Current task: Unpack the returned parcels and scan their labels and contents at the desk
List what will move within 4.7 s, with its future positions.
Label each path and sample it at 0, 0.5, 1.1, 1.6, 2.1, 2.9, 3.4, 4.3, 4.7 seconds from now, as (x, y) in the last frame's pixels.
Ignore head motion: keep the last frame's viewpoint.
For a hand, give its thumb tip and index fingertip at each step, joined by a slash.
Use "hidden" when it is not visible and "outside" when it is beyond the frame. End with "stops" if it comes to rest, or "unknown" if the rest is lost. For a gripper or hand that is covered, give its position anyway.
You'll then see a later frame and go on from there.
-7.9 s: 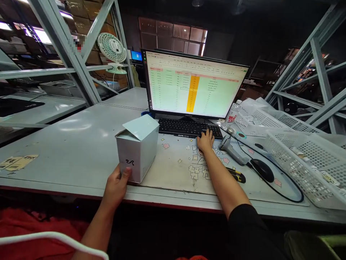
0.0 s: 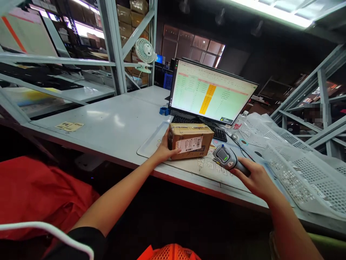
brown cardboard parcel: (190, 141) (190, 142) (190, 141) (190, 141) (190, 142) (194, 149) (193, 151) (177, 142) (175, 150)
grey handheld barcode scanner: (230, 160) (232, 145) (235, 152) stops
black and yellow utility knife: (234, 170) (234, 170) (234, 170) (234, 170) (233, 165) (232, 157) (224, 148) (225, 153) (218, 150)
left hand: (180, 151)/(168, 128) (180, 151)/(168, 128) (181, 149)/(168, 129) (181, 149)/(167, 129) (181, 149)/(167, 129) (180, 158)/(178, 136) (180, 158)/(178, 143) (177, 156)/(186, 128) (179, 161)/(192, 137)
right hand: (232, 169)/(231, 161) (229, 151)/(235, 150) (213, 138)/(215, 133) (210, 139)/(213, 133) (209, 141)/(209, 135) (225, 144)/(219, 144) (223, 148)/(221, 139) (220, 156)/(221, 140) (206, 151)/(203, 138)

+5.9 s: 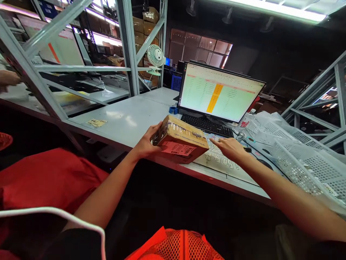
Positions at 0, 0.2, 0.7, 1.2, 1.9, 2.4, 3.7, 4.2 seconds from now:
brown cardboard parcel: (181, 140) (180, 142) (185, 145) (184, 145) (184, 147) (184, 147) (188, 146) (186, 145)
left hand: (165, 149)/(161, 122) (165, 148)/(162, 125) (188, 148)/(185, 133) (189, 146)/(185, 139) (190, 148)/(185, 141) (190, 148)/(183, 145) (193, 143)/(185, 138) (182, 147)/(180, 145)
right hand: (221, 146)/(210, 140) (228, 157)/(220, 150) (222, 156)/(220, 149) (183, 135)/(181, 126) (181, 135)/(182, 127) (180, 136)/(190, 136) (184, 123)/(189, 132) (179, 125)/(184, 132)

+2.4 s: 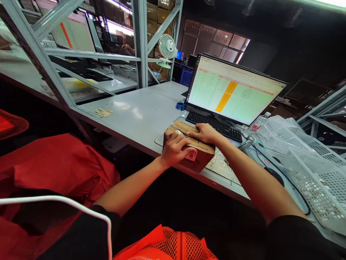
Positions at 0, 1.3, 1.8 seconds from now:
left hand: (196, 149)/(189, 145) (200, 144)/(192, 137) (188, 148)/(186, 146)
right hand: (186, 134)/(197, 135) (192, 121)/(196, 131) (186, 122)/(191, 130)

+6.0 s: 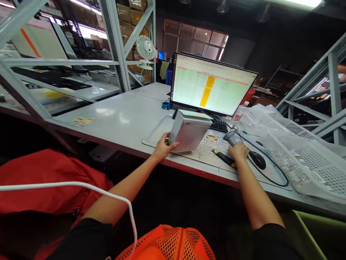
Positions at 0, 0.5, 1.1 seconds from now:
grey handheld barcode scanner: (232, 139) (232, 135) (226, 144)
left hand: (179, 142)/(174, 134) (183, 130)/(176, 120) (184, 129)/(177, 120)
right hand: (231, 147)/(238, 145) (232, 144)/(233, 143) (231, 156)/(231, 153)

